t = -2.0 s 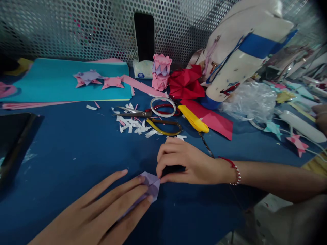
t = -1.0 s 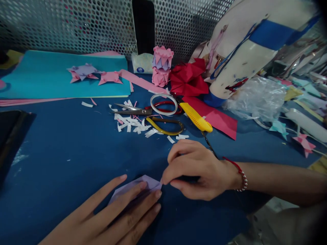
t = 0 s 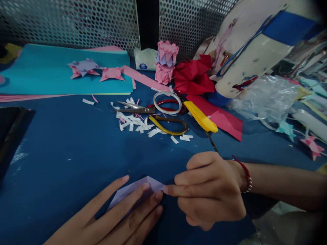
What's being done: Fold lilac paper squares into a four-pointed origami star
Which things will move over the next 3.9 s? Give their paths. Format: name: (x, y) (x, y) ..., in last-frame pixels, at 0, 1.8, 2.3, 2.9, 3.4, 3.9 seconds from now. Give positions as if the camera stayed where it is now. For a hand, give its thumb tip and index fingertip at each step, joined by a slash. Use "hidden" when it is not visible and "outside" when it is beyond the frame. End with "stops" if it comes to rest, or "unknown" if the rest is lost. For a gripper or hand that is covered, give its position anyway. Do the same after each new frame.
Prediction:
lilac folded origami paper: (141, 190) (134, 202) (131, 204) (140, 213) (142, 224) (140, 240)
right hand: (171, 232)/(185, 202) (159, 217)/(177, 201) (153, 244)/(126, 194) (156, 234)/(134, 199) (157, 237)/(131, 211) (157, 238)/(133, 215)

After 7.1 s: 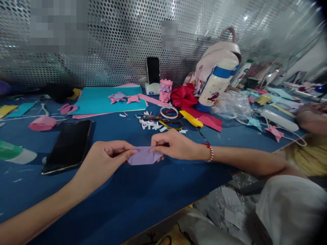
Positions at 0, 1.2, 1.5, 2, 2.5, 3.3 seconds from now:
lilac folded origami paper: (144, 156) (153, 159) (154, 166) (156, 170) (151, 172) (149, 165)
right hand: (144, 151)/(155, 153) (158, 146)/(153, 149) (153, 147)/(149, 148) (149, 156)/(156, 153) (143, 199)/(160, 178) (153, 165)/(154, 158)

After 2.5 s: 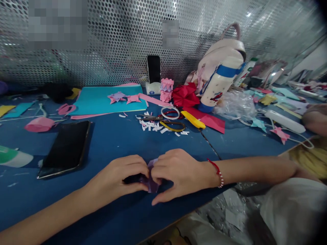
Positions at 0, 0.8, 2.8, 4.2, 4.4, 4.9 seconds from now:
lilac folded origami paper: (152, 177) (149, 169) (150, 167) (155, 171) stops
left hand: (150, 184)/(150, 182) (129, 164)/(143, 167) unknown
right hand: (143, 206)/(161, 183) (153, 169)/(155, 161) (144, 159)/(153, 154) (153, 157)/(151, 161) (154, 156)/(153, 160) (155, 154)/(156, 158)

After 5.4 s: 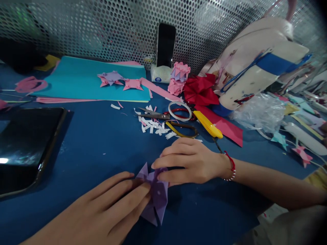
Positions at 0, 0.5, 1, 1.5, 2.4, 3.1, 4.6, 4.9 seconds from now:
left hand: (132, 219)/(151, 203) (129, 213)/(151, 200) (131, 213)/(153, 198) (139, 210)/(153, 199) (127, 213)/(148, 202) (138, 211)/(152, 200) (126, 214)/(153, 199) (129, 209)/(153, 196)
right hand: (160, 184)/(158, 178) (161, 178)/(156, 179) (161, 188)/(157, 180) (163, 187)/(157, 176) (168, 195)/(150, 181) (179, 188)/(167, 182) (154, 172)/(147, 176) (154, 173)/(148, 178)

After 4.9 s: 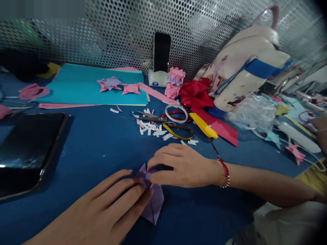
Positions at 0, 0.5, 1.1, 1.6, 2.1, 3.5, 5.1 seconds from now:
left hand: (129, 210)/(152, 196) (137, 216)/(157, 196) (131, 213)/(152, 200) (137, 214)/(153, 195) (128, 204)/(157, 193) (131, 210)/(156, 195) unknown
right hand: (152, 174)/(146, 178) (161, 185)/(151, 183) (157, 177)/(147, 172) (153, 187)/(160, 179) (157, 183)/(164, 176) (158, 182)/(158, 171) (161, 188)/(149, 176)

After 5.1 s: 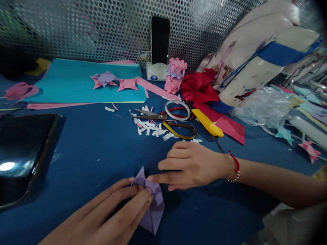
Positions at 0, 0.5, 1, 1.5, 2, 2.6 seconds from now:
right hand: (161, 193)/(148, 179) (161, 212)/(155, 193) (159, 178)/(156, 178) (151, 173)/(154, 172) (154, 171)/(156, 172) (160, 196)/(149, 179)

